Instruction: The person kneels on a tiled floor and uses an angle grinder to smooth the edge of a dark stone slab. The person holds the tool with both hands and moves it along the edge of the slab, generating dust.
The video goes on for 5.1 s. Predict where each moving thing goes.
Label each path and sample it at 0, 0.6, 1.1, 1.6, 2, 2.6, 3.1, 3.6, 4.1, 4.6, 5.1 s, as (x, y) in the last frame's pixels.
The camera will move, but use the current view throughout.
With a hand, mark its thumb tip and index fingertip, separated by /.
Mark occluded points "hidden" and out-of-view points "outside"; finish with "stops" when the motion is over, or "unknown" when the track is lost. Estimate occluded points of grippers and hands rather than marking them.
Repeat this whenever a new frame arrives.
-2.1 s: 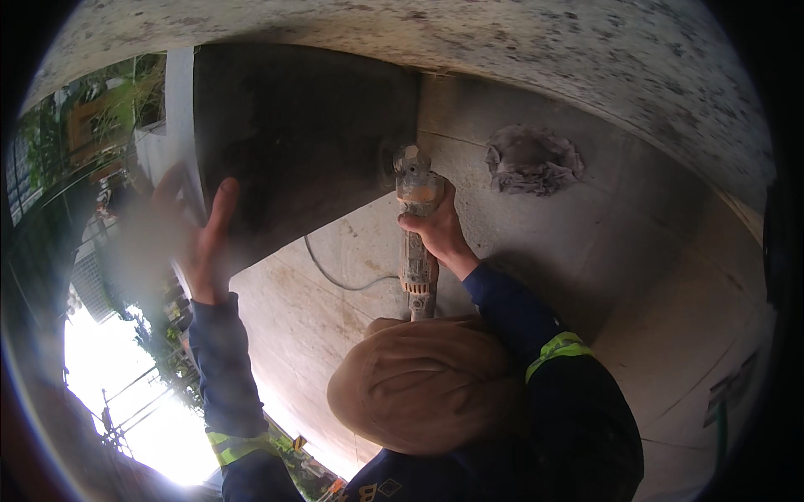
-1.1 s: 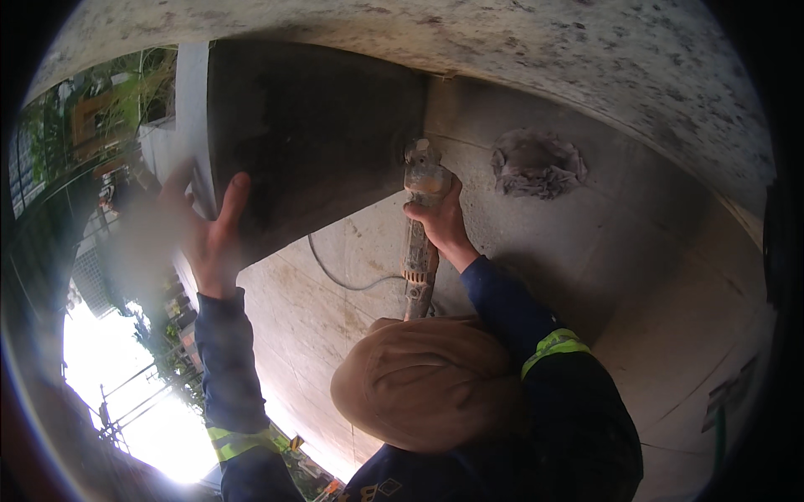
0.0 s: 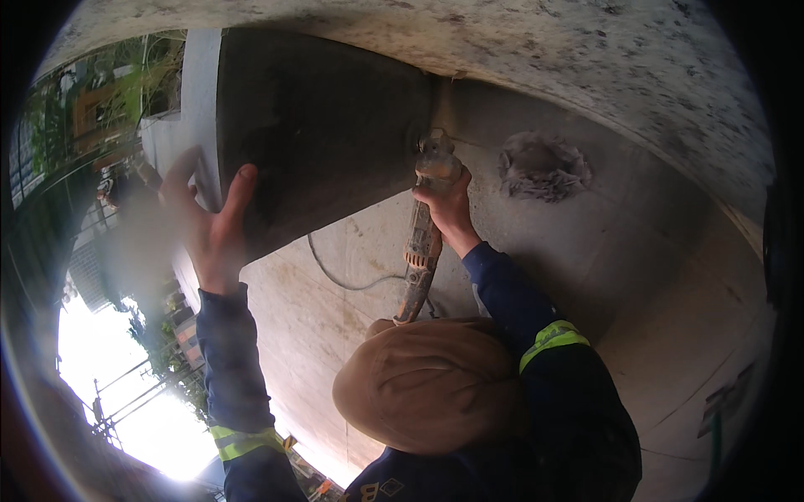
dusty orange angle grinder: (427, 218) (427, 229) (430, 222) (429, 225) (437, 210) (427, 225) (430, 227) (426, 224) (423, 233) (422, 238) (426, 223)
right hand: (416, 193)/(448, 168) (413, 207)/(446, 178) (415, 202)/(449, 170) (416, 206)/(450, 173) (422, 185)/(454, 156) (412, 205)/(448, 172) (415, 207)/(448, 176) (413, 203)/(448, 169) (409, 212)/(446, 177) (407, 217)/(445, 182) (412, 206)/(451, 173)

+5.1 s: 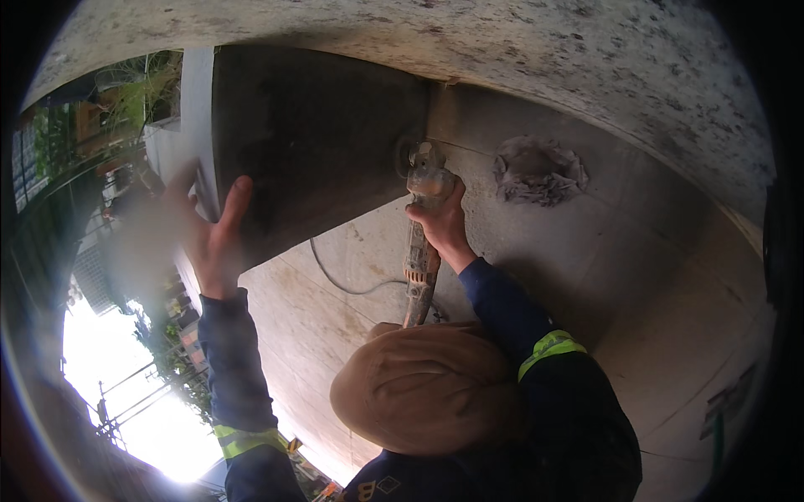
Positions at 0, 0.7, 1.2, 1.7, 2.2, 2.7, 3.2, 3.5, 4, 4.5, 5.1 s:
right hand: (411, 211)/(450, 178) (415, 189)/(452, 158) (412, 200)/(448, 168) (412, 206)/(447, 171) (409, 199)/(445, 164) (408, 202)/(446, 164) (414, 195)/(449, 167) (416, 198)/(453, 168) (416, 199)/(450, 169) (413, 205)/(450, 174) (419, 195)/(456, 165)

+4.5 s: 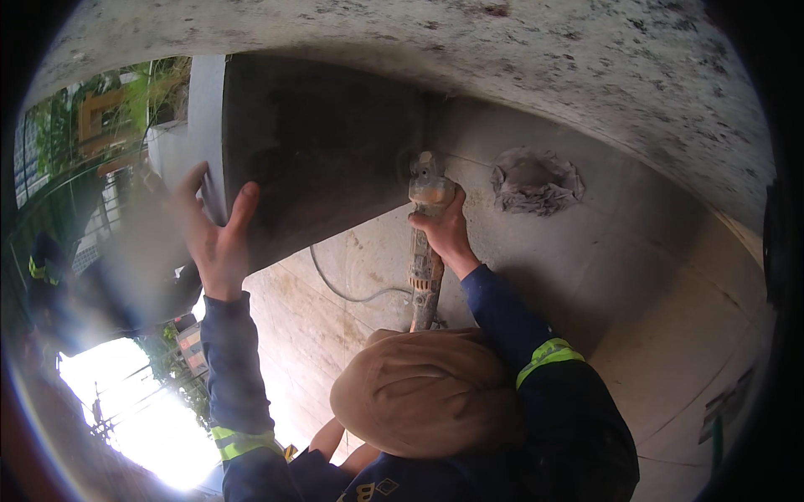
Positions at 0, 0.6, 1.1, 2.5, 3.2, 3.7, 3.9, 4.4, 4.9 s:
dusty orange angle grinder: (427, 237) (435, 226) (426, 230) (435, 211) (424, 231) (434, 219) (421, 244) stops
right hand: (415, 214)/(451, 184) (421, 204)/(457, 176) (413, 208)/(449, 178) (421, 183)/(456, 156) (407, 211)/(447, 171) (417, 196)/(455, 163) (406, 224)/(445, 182) stops

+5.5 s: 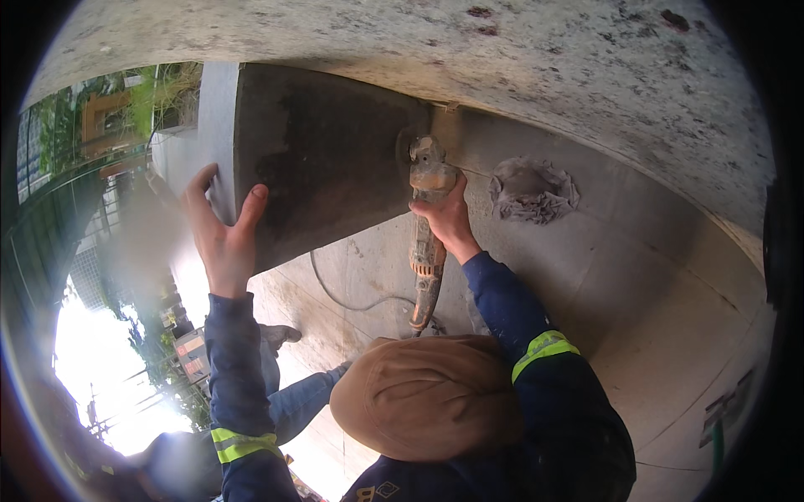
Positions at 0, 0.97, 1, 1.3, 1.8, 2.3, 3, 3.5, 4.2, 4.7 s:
dusty orange angle grinder: (428, 226) (437, 225) (438, 226) (425, 253) (424, 246) (428, 237) (428, 245) (418, 250) (430, 243) (415, 251)
right hand: (415, 202)/(451, 171) (423, 204)/(456, 174) (423, 205)/(456, 174) (411, 237)/(444, 197) (410, 227)/(447, 192) (413, 217)/(450, 184) (412, 223)/(449, 186) (404, 231)/(442, 190) (413, 225)/(450, 187) (398, 236)/(435, 189)

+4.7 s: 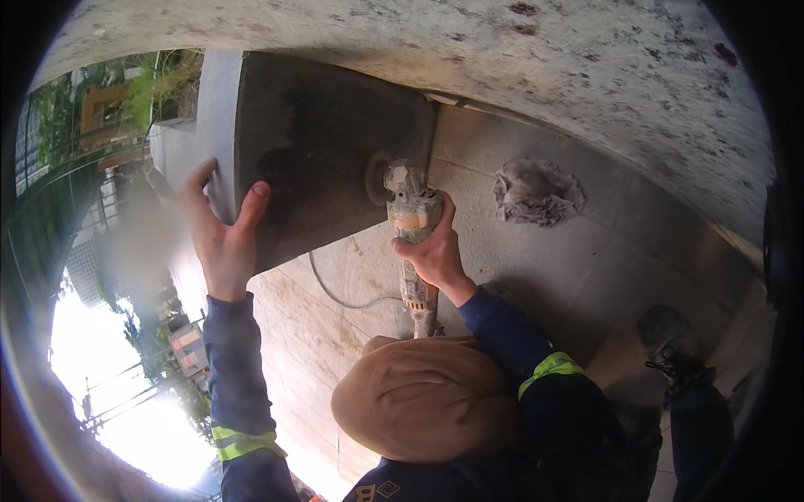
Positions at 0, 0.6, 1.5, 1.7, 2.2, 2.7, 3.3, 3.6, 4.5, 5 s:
dusty orange angle grinder: (416, 251) (416, 250) (432, 217) (418, 242) (425, 237) (425, 242) (423, 251) (424, 247) (432, 225) (429, 219)
right hand: (400, 236)/(438, 189) (400, 233)/(440, 189) (418, 191)/(456, 160) (403, 225)/(440, 185) (412, 213)/(453, 179) (411, 222)/(450, 186) (408, 232)/(445, 190) (408, 229)/(446, 187) (420, 200)/(457, 169) (417, 190)/(455, 162)

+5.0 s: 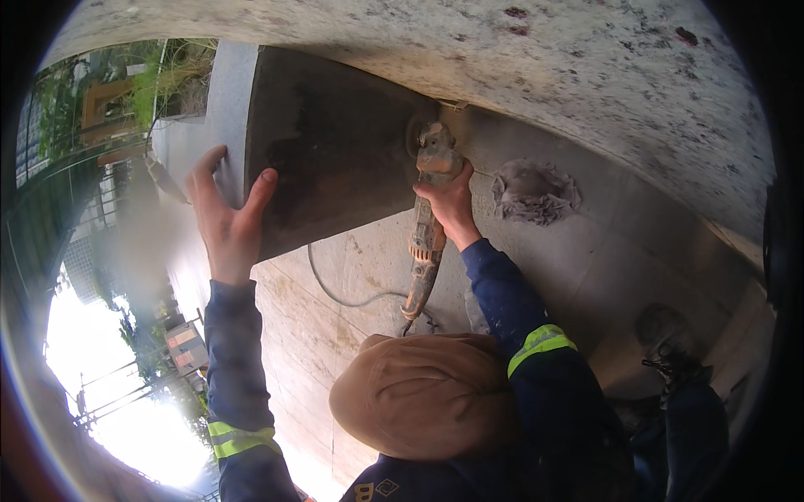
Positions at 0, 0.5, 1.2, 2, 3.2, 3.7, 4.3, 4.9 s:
dusty orange angle grinder: (428, 217) (437, 223) (425, 239) (432, 224) (440, 211) (436, 209) (439, 209) (430, 219)
right hand: (417, 189)/(454, 162) (425, 196)/(455, 173) (412, 220)/(448, 186) (420, 197)/(457, 167) (422, 187)/(458, 156) (421, 185)/(460, 153) (427, 181)/(467, 150) (414, 197)/(456, 161)

